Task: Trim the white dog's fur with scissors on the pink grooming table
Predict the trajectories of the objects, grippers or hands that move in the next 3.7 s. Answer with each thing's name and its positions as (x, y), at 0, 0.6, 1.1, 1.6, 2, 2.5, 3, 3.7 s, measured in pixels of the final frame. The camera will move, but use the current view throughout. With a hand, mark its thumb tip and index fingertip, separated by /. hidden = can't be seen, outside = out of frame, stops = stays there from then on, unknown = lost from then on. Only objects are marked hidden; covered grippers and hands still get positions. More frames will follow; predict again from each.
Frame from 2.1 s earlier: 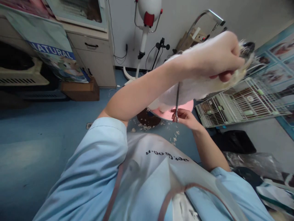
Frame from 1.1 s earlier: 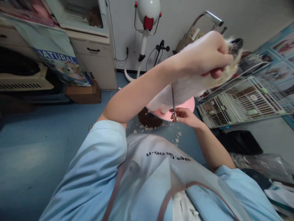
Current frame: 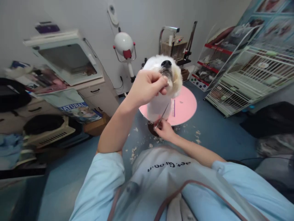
metal grooming scissors: (162, 117) (149, 108) (147, 109) (151, 112) (155, 114) (157, 115) (160, 116) (159, 113)
fluffy white dog: (162, 93) (179, 91) (181, 92) (178, 90) (179, 91) (179, 90) (178, 86) (181, 82)
left hand: (167, 78)/(166, 89) (178, 82)/(172, 89) (168, 86)/(165, 94) (158, 92)/(154, 100) (157, 92)/(154, 100) (160, 92)/(157, 99) (163, 90)/(161, 99) (176, 86)/(173, 95)
right hand: (154, 127)/(155, 124) (134, 113)/(137, 110) (131, 117)/(136, 115) (138, 125)/(142, 122) (146, 126)/(148, 123) (150, 127)/(150, 124) (159, 123)/(159, 120) (159, 119)/(160, 116)

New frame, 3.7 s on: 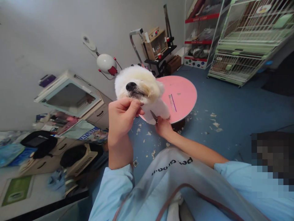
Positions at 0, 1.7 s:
metal grooming scissors: (155, 117) (190, 103)
purple metal comb: (173, 103) (185, 95)
right hand: (156, 123)/(157, 120) (190, 107)/(191, 109)

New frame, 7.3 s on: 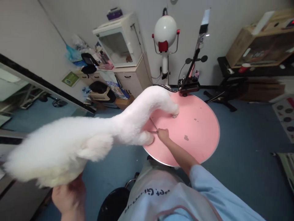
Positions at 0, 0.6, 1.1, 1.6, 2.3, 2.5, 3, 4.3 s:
metal grooming scissors: (154, 132) (189, 172) (145, 147) (149, 146) (162, 143) (164, 142) (164, 144) (161, 141)
purple metal comb: (153, 124) (186, 156) (146, 137) (148, 136) (152, 135) (151, 133) (149, 132) (148, 132)
fluffy white dog: (113, 130) (113, 129) (112, 128) (105, 134) (92, 145) (91, 147) (91, 147) (63, 166)
left hand: (74, 170)/(62, 162) (73, 169)/(78, 167) (79, 168)/(82, 166) unknown
right hand: (161, 132)/(161, 133) (195, 172)/(194, 173) (135, 148)/(137, 148) (141, 150)/(143, 150) (164, 143)/(165, 142) (163, 142)/(164, 141) (162, 139)/(162, 138) (160, 145)/(162, 142)

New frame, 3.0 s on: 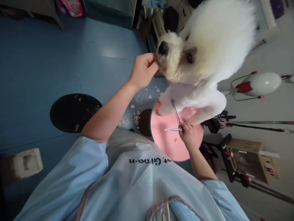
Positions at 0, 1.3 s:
fluffy white dog: (198, 81) (188, 65)
right hand: (179, 126)/(177, 125) (170, 126)/(170, 126)

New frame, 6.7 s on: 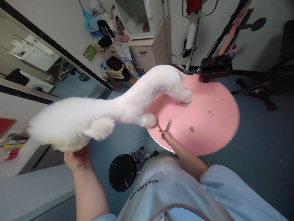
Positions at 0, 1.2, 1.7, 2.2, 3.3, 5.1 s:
metal grooming scissors: (160, 128) (142, 125) (143, 125) (145, 127) (148, 128) (149, 125)
left hand: (76, 142)/(72, 131) (82, 141)/(84, 141) (83, 139)/(85, 139) (82, 136)/(86, 137) (78, 139)/(80, 147) (81, 138)/(87, 145)
right hand: (162, 129)/(160, 130) (134, 133)/(135, 133) (135, 133)/(135, 131) (136, 133)/(137, 131) (138, 134)/(141, 132) (146, 133)/(148, 130)

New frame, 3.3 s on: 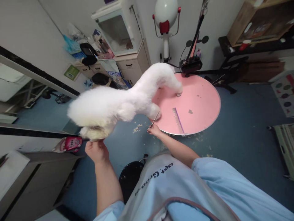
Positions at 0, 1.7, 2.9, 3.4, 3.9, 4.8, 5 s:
metal grooming scissors: (154, 121) (155, 118) (156, 119) (157, 119) (157, 119) (164, 124) (178, 125)
left hand: (94, 139)/(97, 148) (96, 138)/(103, 146) (96, 138)/(101, 144) (95, 139)/(102, 147) (98, 138)/(102, 142) (108, 133)/(108, 136) (111, 129)/(109, 133)
right hand: (147, 130)/(149, 127) (154, 126)/(154, 123) (154, 128)/(153, 126) (153, 129)/(152, 127) (152, 129)/(153, 129) (161, 131)/(161, 130) (178, 127)/(182, 126)

